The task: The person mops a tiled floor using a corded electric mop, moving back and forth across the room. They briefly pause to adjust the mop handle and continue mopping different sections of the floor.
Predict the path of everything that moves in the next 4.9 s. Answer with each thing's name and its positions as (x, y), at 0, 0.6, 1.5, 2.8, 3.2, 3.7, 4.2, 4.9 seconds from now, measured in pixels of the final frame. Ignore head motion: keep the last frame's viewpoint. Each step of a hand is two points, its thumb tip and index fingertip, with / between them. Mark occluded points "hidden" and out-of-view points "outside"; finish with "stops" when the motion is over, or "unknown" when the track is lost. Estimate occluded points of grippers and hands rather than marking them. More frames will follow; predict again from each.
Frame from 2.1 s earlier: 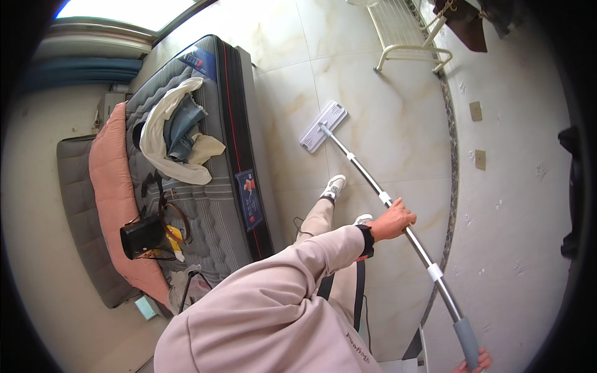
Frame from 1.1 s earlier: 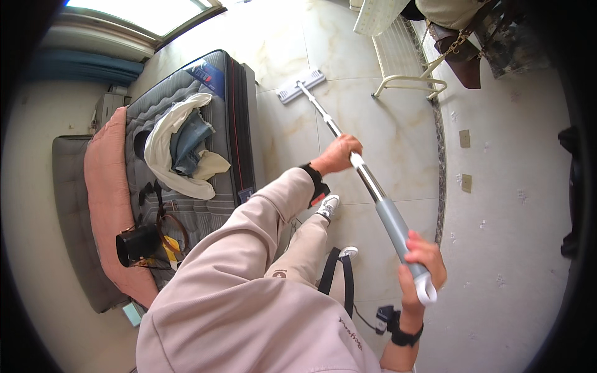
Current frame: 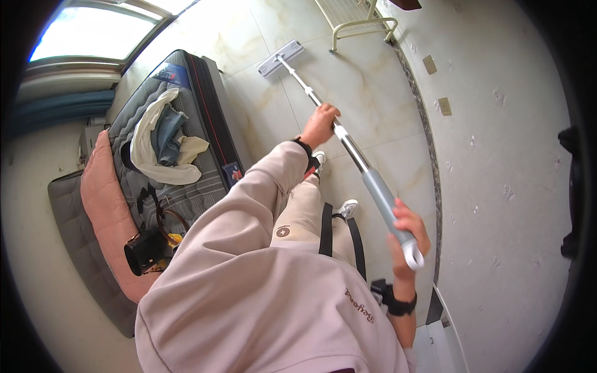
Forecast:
flat mop with metal pole and gray grip: (317, 101) (388, 180) (310, 125) (432, 147) (428, 113) (417, 82) (434, 131) (437, 147)
left hand: (341, 126)/(337, 116) (397, 212)/(403, 205) (319, 143)/(318, 141) (417, 176)/(422, 176) (411, 142)/(415, 142) (398, 103)/(401, 104) (417, 159)/(424, 159) (433, 188)/(438, 189)
right hand: (389, 231)/(399, 226) (439, 338)/(447, 330) (383, 262)/(394, 253) (440, 307)/(448, 305) (448, 267)/(457, 262) (443, 199)/(450, 198) (467, 271)/(472, 273) (484, 311)/(483, 315)

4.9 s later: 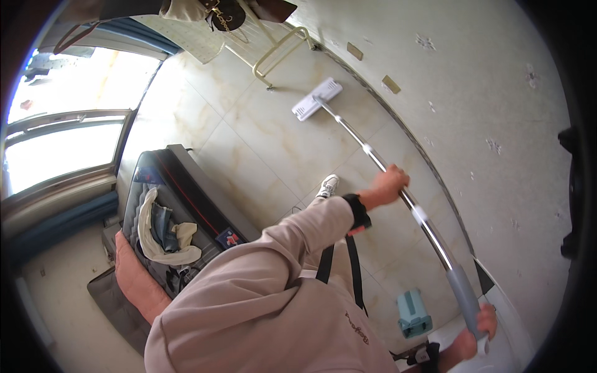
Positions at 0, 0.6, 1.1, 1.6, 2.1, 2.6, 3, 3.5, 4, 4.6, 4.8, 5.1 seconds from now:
flat mop with metal pole and gray grip: (372, 155) (379, 139) (414, 203) (336, 146) (418, 221) (446, 260) (365, 222) (385, 246) (436, 287) (329, 237) (335, 246) (394, 278)
left hand: (398, 191)/(404, 189) (394, 166)/(401, 158) (428, 237)/(434, 234) (355, 169)/(362, 167) (419, 230)/(424, 226) (445, 262)/(451, 261) (364, 209)/(368, 208) (384, 238)/(390, 234) (438, 290)/(443, 288) (332, 221)/(338, 219) (341, 232)/(347, 230) (402, 271)/(408, 268)
right hand: (477, 323)/(480, 326) (461, 294)/(469, 288) (471, 372)/(471, 372) (427, 313)/(441, 303) (468, 349)/(473, 342) outside (422, 347)/(432, 344) (439, 358)/(445, 353) outside (402, 339)/(411, 334) (405, 345)/(412, 341) (448, 371)/(455, 366)

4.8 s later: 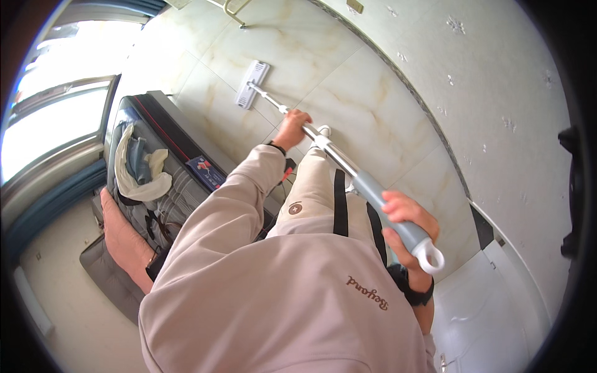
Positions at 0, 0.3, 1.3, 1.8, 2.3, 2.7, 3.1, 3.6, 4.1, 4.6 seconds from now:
flat mop with metal pole and gray grip: (285, 110) (367, 162) (234, 152) (278, 177) (369, 239) (260, 201) (221, 189) (333, 243) (308, 243) (237, 214)
left hand: (306, 127)/(311, 123) (384, 177)/(390, 173) (267, 150)/(269, 144) (321, 180)/(324, 173) (402, 245)/(407, 241) (309, 193)/(312, 190) (261, 180)/(261, 172) (371, 239)/(372, 233) (347, 231)/(351, 229) (266, 200)/(267, 193)
right hand: (391, 231)/(399, 219) (464, 302)/(472, 293) (318, 259)/(327, 248) (376, 298)/(382, 291) (425, 368)/(433, 363) (347, 328)/(359, 321) (279, 278)/(277, 275) (400, 356)/(408, 350) (376, 370)/(387, 366) (300, 301)/(302, 296)

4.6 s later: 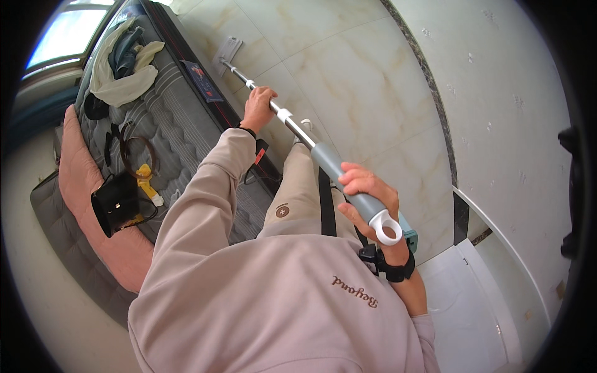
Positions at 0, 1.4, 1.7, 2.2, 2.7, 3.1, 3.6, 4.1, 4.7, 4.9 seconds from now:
flat mop with metal pole and gray grip: (252, 86) (262, 106) (296, 135) (377, 205) (293, 131) (291, 145) (397, 221) (343, 191) (337, 207) (373, 234)
left hand: (274, 106)/(278, 96) (273, 119)/(276, 111) (308, 149)/(311, 144) (386, 214)/(391, 210) (313, 143)/(316, 139) (304, 155)/(305, 147) (398, 223)/(402, 216) (342, 182)/(346, 179) (336, 201)/(340, 191) (374, 229)/(379, 221)
right hand: (344, 206)/(355, 192) (344, 223)/(354, 210) (384, 266)/(395, 258) (437, 343)/(448, 336) (394, 282)/(408, 270) (381, 268)/(390, 262) (444, 324)/(451, 318) (405, 295)/(414, 287) (399, 299)/(407, 296) (428, 323)/(435, 318)

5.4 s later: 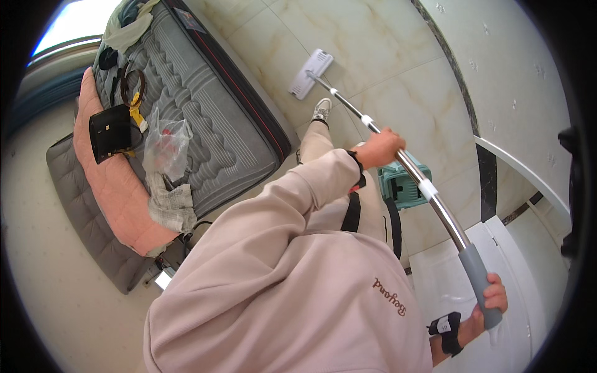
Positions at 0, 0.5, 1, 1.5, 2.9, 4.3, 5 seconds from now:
flat mop with metal pole and gray grip: (370, 124) (262, 51) (336, 113) (402, 168) (411, 160) (433, 169) (367, 38)
left hand: (391, 155)/(398, 149) (283, 79)/(287, 73) (356, 144)/(360, 135) (421, 200)/(422, 192) (422, 193)/(428, 190) (433, 206)/(437, 202) (356, 64)/(363, 54)
right hand: (473, 310)/(487, 303) (347, 152)/(359, 136) (451, 257)/(463, 245) (486, 328)/(498, 321) (480, 341)/(488, 333) (474, 345)/(482, 339) (423, 170)/(440, 164)

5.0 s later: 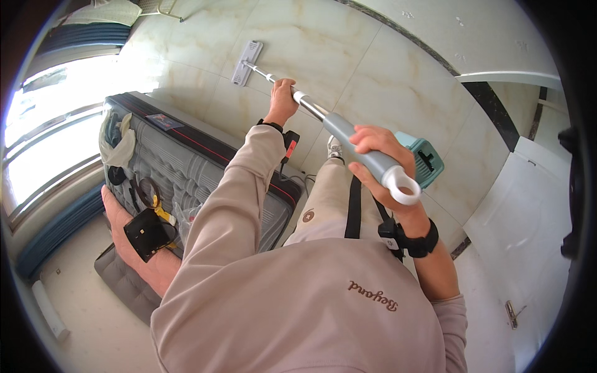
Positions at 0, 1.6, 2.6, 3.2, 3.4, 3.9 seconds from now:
flat mop with metal pole and gray grip: (273, 79) (311, 47) (434, 100) outside (382, 25) (472, 118)
left hand: (298, 95)/(297, 83) (333, 66)/(333, 51) (449, 131)/(456, 127) (364, 31)/(366, 21) (408, 62)/(408, 50) (483, 148)/(485, 140)
right hand: (362, 167)/(369, 154) (403, 115)/(408, 103) (547, 261)/(553, 246) (450, 53)/(455, 39) (523, 123)/(527, 109) unknown

